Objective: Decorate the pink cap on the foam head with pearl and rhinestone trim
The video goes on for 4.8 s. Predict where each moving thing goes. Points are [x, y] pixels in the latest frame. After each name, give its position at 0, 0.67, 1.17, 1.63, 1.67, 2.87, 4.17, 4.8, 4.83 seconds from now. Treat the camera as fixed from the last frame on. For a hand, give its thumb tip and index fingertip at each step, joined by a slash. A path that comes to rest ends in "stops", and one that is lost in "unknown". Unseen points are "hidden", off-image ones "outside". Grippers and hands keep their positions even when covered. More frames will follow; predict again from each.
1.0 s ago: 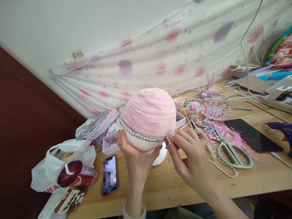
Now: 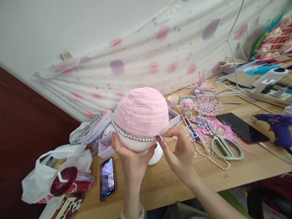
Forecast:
silver rhinestone trim: [140, 138] [139, 137] [137, 137] [137, 138] [137, 138] [138, 131] stops
wooden stick with glue-coated tip: [197, 134] [197, 134] [197, 134] [197, 134] [197, 134] [197, 134] [197, 134] [209, 142] [209, 141]
right hand: [162, 136]/[164, 139] [158, 129]/[166, 108] [156, 129]/[159, 104] [157, 136]/[161, 134] [157, 136]/[162, 134] [160, 127]/[172, 96] [203, 141]/[197, 134] [211, 128]/[202, 132] [212, 127]/[204, 131]

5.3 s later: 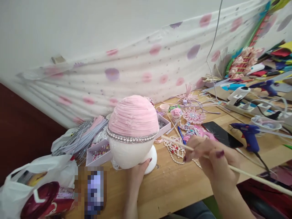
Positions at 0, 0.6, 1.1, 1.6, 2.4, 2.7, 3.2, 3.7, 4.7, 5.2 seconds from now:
foam head with pink cap: [133, 132] [133, 132] [131, 132] [127, 133] [124, 132] [123, 132] [125, 132] [128, 133] [136, 130] [139, 129]
silver rhinestone trim: [132, 139] [132, 139] [129, 140] [125, 141] [123, 140] [122, 140] [124, 139] [127, 138] [135, 134] [136, 133]
wooden stick with glue-coated tip: [224, 164] [180, 175] [188, 173] [185, 169] [186, 155] [184, 150] [180, 143] [182, 145] [178, 139] [173, 141]
left hand: [148, 157]/[141, 149] [148, 156]/[142, 149] [147, 156]/[140, 148] [146, 156]/[138, 147] [145, 156]/[135, 148] [145, 156]/[135, 148] [145, 156]/[135, 148] [146, 156]/[136, 147] [149, 157]/[139, 147] [149, 157]/[140, 148]
right hand: [209, 146]/[190, 154] [161, 160]/[156, 158] [172, 157]/[166, 152] [173, 158]/[167, 150] [176, 145]/[171, 144] [174, 141]/[172, 147] [177, 135]/[177, 148] [176, 134]/[177, 149] [174, 129]/[180, 147] [164, 130]/[173, 146]

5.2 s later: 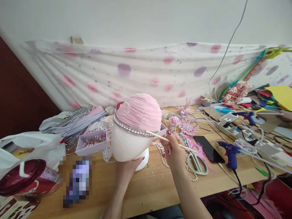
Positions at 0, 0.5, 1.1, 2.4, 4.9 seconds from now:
silver rhinestone trim: [133, 130] [134, 131] [132, 132] [133, 130] [128, 135]
wooden stick with glue-coated tip: [172, 142] [177, 141] [179, 142] [181, 163] [191, 165]
left hand: [140, 156]/[133, 146] [140, 156]/[133, 147] [139, 155]/[129, 143] [140, 156]/[134, 147] [137, 154]/[127, 142]
right hand: [166, 131]/[170, 147] [175, 130]/[176, 148] [177, 131]/[178, 149] [165, 147]/[170, 160] [177, 146]/[184, 162]

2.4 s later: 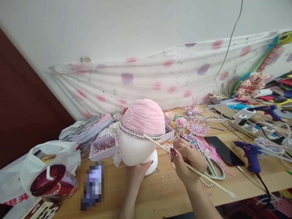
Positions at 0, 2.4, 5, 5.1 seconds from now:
foam head with pink cap: [141, 133] [137, 131] stops
silver rhinestone trim: [140, 134] [135, 139] stops
wooden stick with glue-coated tip: [187, 165] [200, 167] [194, 152] [197, 153]
left hand: [149, 160]/[142, 151] [146, 158]/[135, 147] [145, 159]/[134, 149] [145, 159]/[133, 149]
right hand: [170, 149]/[176, 162] [183, 148]/[192, 164] [183, 138]/[185, 153] [189, 139]/[189, 155]

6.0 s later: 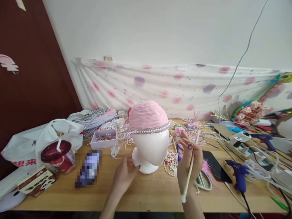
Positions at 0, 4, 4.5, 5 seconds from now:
foam head with pink cap: [149, 135] [142, 143] [144, 139] [143, 140]
silver rhinestone trim: [150, 130] [167, 141] [167, 146] [166, 145]
wooden stick with glue-coated tip: [191, 165] [195, 153] stops
blue hot glue gun: [239, 173] hidden [204, 166] [197, 158]
left hand: [138, 166]/[133, 158] [182, 146]/[184, 152] [189, 136]/[187, 139] [188, 134]/[186, 135]

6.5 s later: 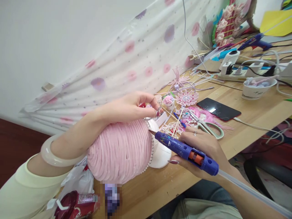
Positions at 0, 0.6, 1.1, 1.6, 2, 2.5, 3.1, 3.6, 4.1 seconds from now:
foam head with pink cap: [122, 148] [123, 149] [124, 149] [124, 149] [124, 150] [124, 150] [122, 154] [119, 146] hidden
silver rhinestone trim: [150, 128] [150, 128] [151, 129] [151, 129] [152, 130] [153, 135] [150, 127] [150, 122] hidden
blue hot glue gun: [186, 153] [190, 159] [193, 160] [194, 160] [196, 163] [212, 171] [258, 115] [235, 96] [228, 97]
left hand: [156, 115]/[158, 117] [157, 115]/[160, 116] [158, 114]/[161, 116] [159, 114]/[161, 117] [160, 115]/[161, 117] [160, 124]/[160, 125] [165, 142]/[169, 136] [167, 93]/[162, 111] unknown
right hand: [168, 154]/[180, 152] [170, 163]/[185, 158] [175, 165]/[183, 158] [174, 168]/[185, 159] [175, 171]/[187, 161] [190, 179]/[199, 174] [241, 112]/[244, 122] [221, 95]/[226, 100] [193, 143]/[187, 132]

